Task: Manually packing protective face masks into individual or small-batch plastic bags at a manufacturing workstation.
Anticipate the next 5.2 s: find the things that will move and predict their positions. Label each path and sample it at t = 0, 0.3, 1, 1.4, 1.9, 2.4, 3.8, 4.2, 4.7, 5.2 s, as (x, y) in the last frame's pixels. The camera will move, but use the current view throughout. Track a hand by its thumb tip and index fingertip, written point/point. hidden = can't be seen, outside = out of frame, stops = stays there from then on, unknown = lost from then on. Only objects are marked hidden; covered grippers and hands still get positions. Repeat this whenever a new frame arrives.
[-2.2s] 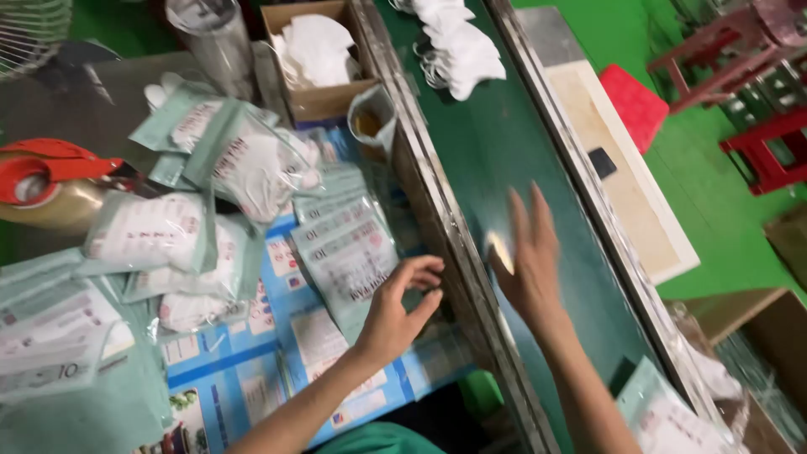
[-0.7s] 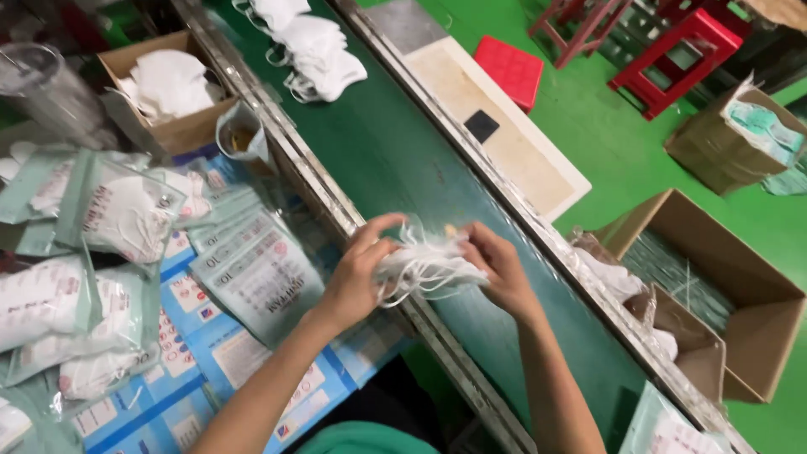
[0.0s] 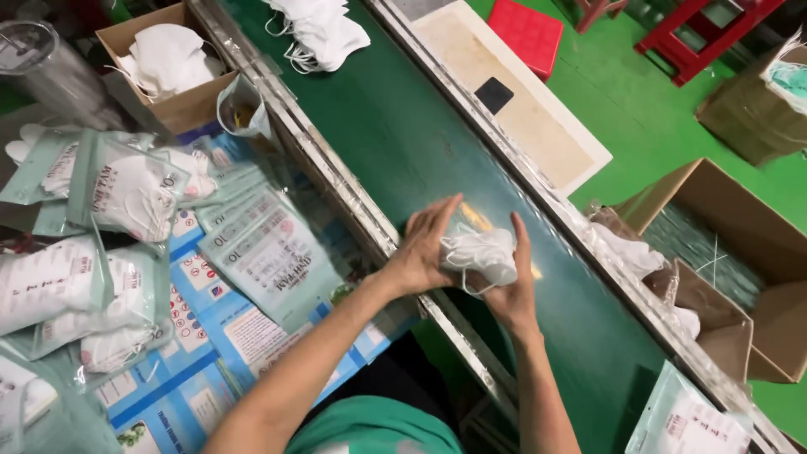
stack of white face masks: (480, 253) (481, 233) (296, 290) (281, 285) (272, 271) hidden hidden hidden (590, 341) (590, 341)
stack of white face masks: hidden hidden hidden hidden hidden hidden (366, 72) (420, 192) (457, 209) (358, 237)
green and clear plastic mask bag: (275, 262) (275, 262) (238, 257) (249, 243) (241, 232) (301, 291) hidden (583, 331) stops
green and clear plastic mask bag: hidden hidden hidden hidden hidden (183, 249) (265, 252) (245, 238) (245, 238) (249, 225)
left hand: (463, 275)/(454, 191) (448, 263)/(448, 195) (271, 282)/(271, 265) (294, 289)/(287, 296) (265, 274)/(266, 262) (281, 301)/(260, 274) (276, 264)/(242, 227) (395, 187)/(397, 165) (448, 247)/(445, 183) (286, 273)/(290, 260)
right hand: (464, 273)/(514, 211) (490, 245)/(500, 215) (315, 265)/(316, 259) (304, 264)/(310, 249) (315, 274)/(305, 269) (336, 296)/(330, 273) (363, 98)/(336, 43) (426, 212)/(419, 156) (441, 237)/(486, 172) (383, 234)/(390, 225)

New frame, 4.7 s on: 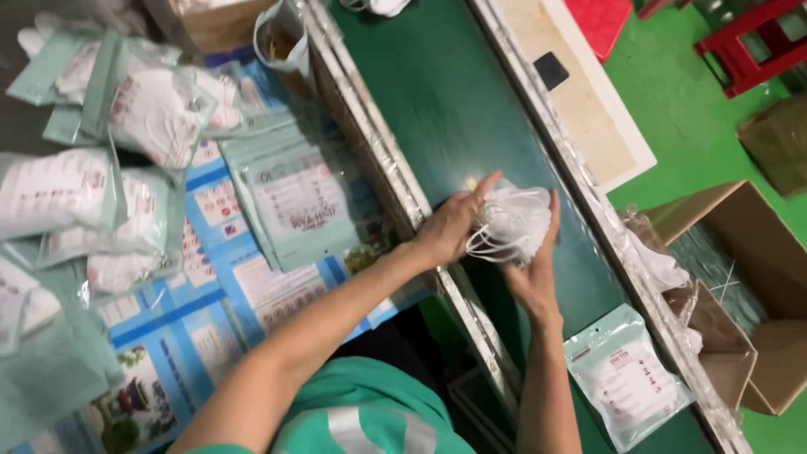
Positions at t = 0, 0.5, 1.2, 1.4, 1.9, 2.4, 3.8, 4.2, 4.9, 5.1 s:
stack of white face masks: (513, 223) (403, 230) (348, 254) (336, 258) (348, 194) hidden hidden hidden (704, 442) (704, 442)
stack of white face masks: hidden hidden hidden hidden hidden hidden outside (464, 68) (529, 244) (534, 243)
green and clear plastic mask bag: (303, 208) (302, 197) (298, 210) (296, 202) (339, 198) (362, 277) (677, 421) stops
left hand: (493, 258)/(505, 195) (324, 250)/(331, 238) (345, 267)/(337, 268) (312, 247)/(314, 232) (406, 298)/(407, 299) (367, 277)/(372, 263) (414, 241)/(420, 229) (401, 206)/(385, 156) (489, 238)/(514, 208) (506, 269)/(517, 194)
right hand: (492, 248)/(553, 192) (429, 232)/(437, 225) (370, 239)/(374, 227) (368, 239)/(369, 224) (400, 236)/(394, 229) (399, 278)/(398, 271) (480, 227)/(486, 180) (487, 96)/(481, 87) (510, 278)/(586, 211) (502, 265)/(578, 208)

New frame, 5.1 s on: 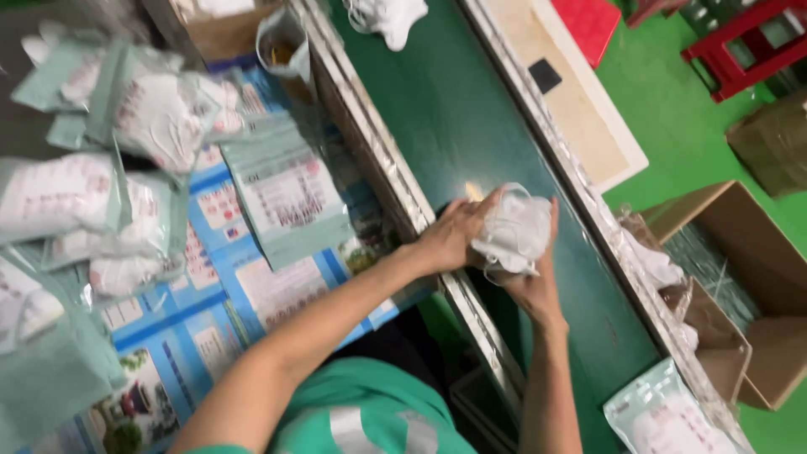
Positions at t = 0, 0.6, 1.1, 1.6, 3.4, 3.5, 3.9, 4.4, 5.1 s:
stack of white face masks: (514, 231) (428, 232) (317, 271) (314, 268) hidden hidden hidden hidden hidden
stack of white face masks: hidden hidden hidden hidden (353, 20) (353, 20) outside (520, 187) (528, 233)
green and clear plastic mask bag: (293, 204) (281, 199) (268, 215) (292, 202) hidden hidden hidden hidden hidden
left hand: (492, 260)/(503, 184) (310, 236)/(317, 231) (311, 239)/(310, 234) (321, 244)/(302, 219) (455, 312)/(461, 288) (437, 280)/(442, 260) (387, 240)/(392, 226) (481, 201)/(488, 170) (435, 246)/(436, 214)
right hand: (487, 256)/(564, 198) (459, 234)/(460, 242) (355, 250)/(356, 246) (365, 232)/(374, 206) unknown

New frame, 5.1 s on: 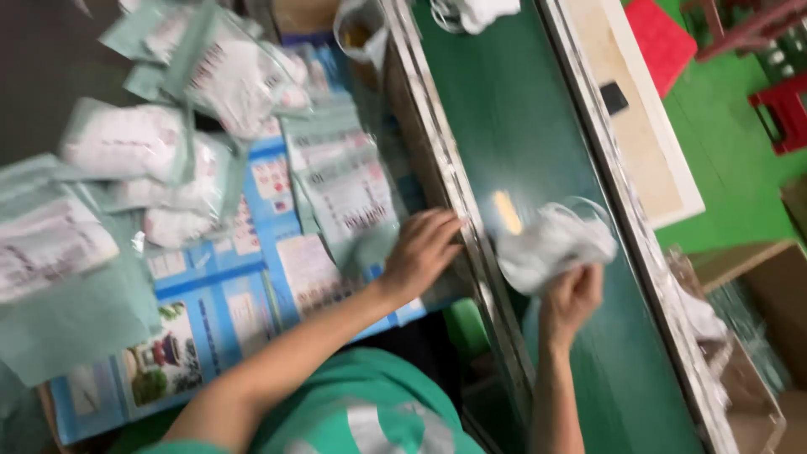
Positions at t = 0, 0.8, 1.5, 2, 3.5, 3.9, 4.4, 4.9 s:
stack of white face masks: (555, 246) (362, 250) (327, 248) (324, 240) (657, 391) hidden hidden hidden
stack of white face masks: hidden outside outside outside outside outside (516, 204) (560, 257)
green and clear plastic mask bag: (353, 208) (335, 192) (338, 190) (336, 192) (656, 374) (674, 401) (698, 439) outside
green and clear plastic mask bag: hidden hidden (282, 235) (282, 235) (330, 223) (329, 197) (324, 181) (324, 181)
left hand: (454, 249)/(460, 218) (376, 229)/(383, 223) (361, 251)/(352, 248) (351, 228)/(352, 218) (402, 280)/(392, 230) (357, 247)/(370, 211) (497, 209)/(510, 164) (525, 289)/(549, 223)
right hand: (564, 251)/(558, 240) (404, 232)/(404, 222) (386, 234)/(391, 222) (397, 246)/(391, 245) (615, 385)/(627, 372) (475, 107)/(475, 40) (532, 227)/(540, 181) (528, 281)/(598, 238)

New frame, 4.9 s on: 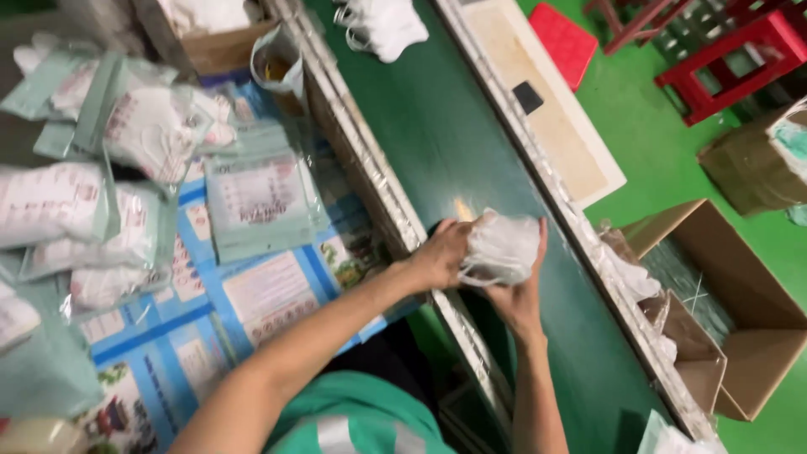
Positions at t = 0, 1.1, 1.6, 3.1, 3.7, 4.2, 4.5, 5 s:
stack of white face masks: (502, 248) (298, 258) (290, 287) hidden hidden hidden hidden hidden
stack of white face masks: hidden hidden hidden hidden hidden (374, 27) (431, 72) (444, 150)
green and clear plastic mask bag: (261, 204) (251, 225) (262, 206) (287, 307) (347, 298) hidden hidden hidden
green and clear plastic mask bag: hidden hidden hidden (156, 246) (156, 246) (275, 223) (291, 245) (280, 221)
left hand: (480, 283)/(490, 216) (269, 249)/(273, 237) (279, 267)/(252, 246) (276, 298)/(271, 281) (316, 312)/(310, 299) (301, 252)/(272, 216) (302, 250)/(284, 215) (420, 162)/(418, 116)
right hand: (478, 276)/(536, 225) (324, 247)/(322, 245) (326, 251)/(333, 229) (360, 282)/(357, 272) (418, 272)/(417, 275) (443, 218)/(448, 162) (410, 64)/(400, 22) (509, 211)/(541, 187)

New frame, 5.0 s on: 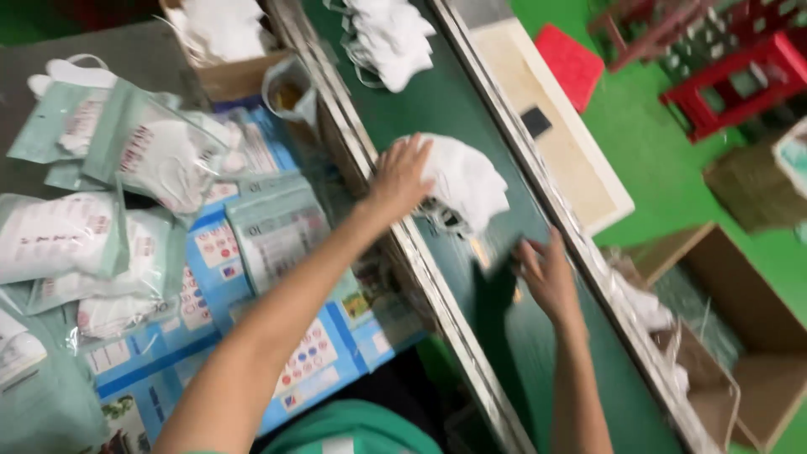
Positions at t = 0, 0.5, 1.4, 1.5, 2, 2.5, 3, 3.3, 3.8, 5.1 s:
stack of white face masks: (456, 183) (506, 242) (516, 278) (512, 281) (330, 294) (311, 316) (309, 289) (332, 236) hidden hidden
green and clear plastic mask bag: (288, 242) (288, 242) (288, 242) (288, 242) (288, 229) (284, 238) (289, 213) (330, 214) (367, 304) hidden
left hand: (432, 192)/(431, 148) (486, 250)/(510, 230) (430, 301)/(432, 271) (349, 300)/(351, 293) (313, 291)/(317, 280) (303, 288)/(303, 283) (311, 279)/(313, 266) (374, 335)/(380, 323) (339, 331)/(335, 316) (359, 291)/(355, 253)
right hand: (520, 243)/(552, 219) (534, 235)/(531, 213) (535, 280)/(534, 266) (525, 282)/(521, 266) (354, 280)/(353, 272) (342, 293)/(352, 279) (359, 289)/(350, 280) (377, 277)/(366, 281) (398, 306)/(401, 289) (459, 147)/(435, 109)

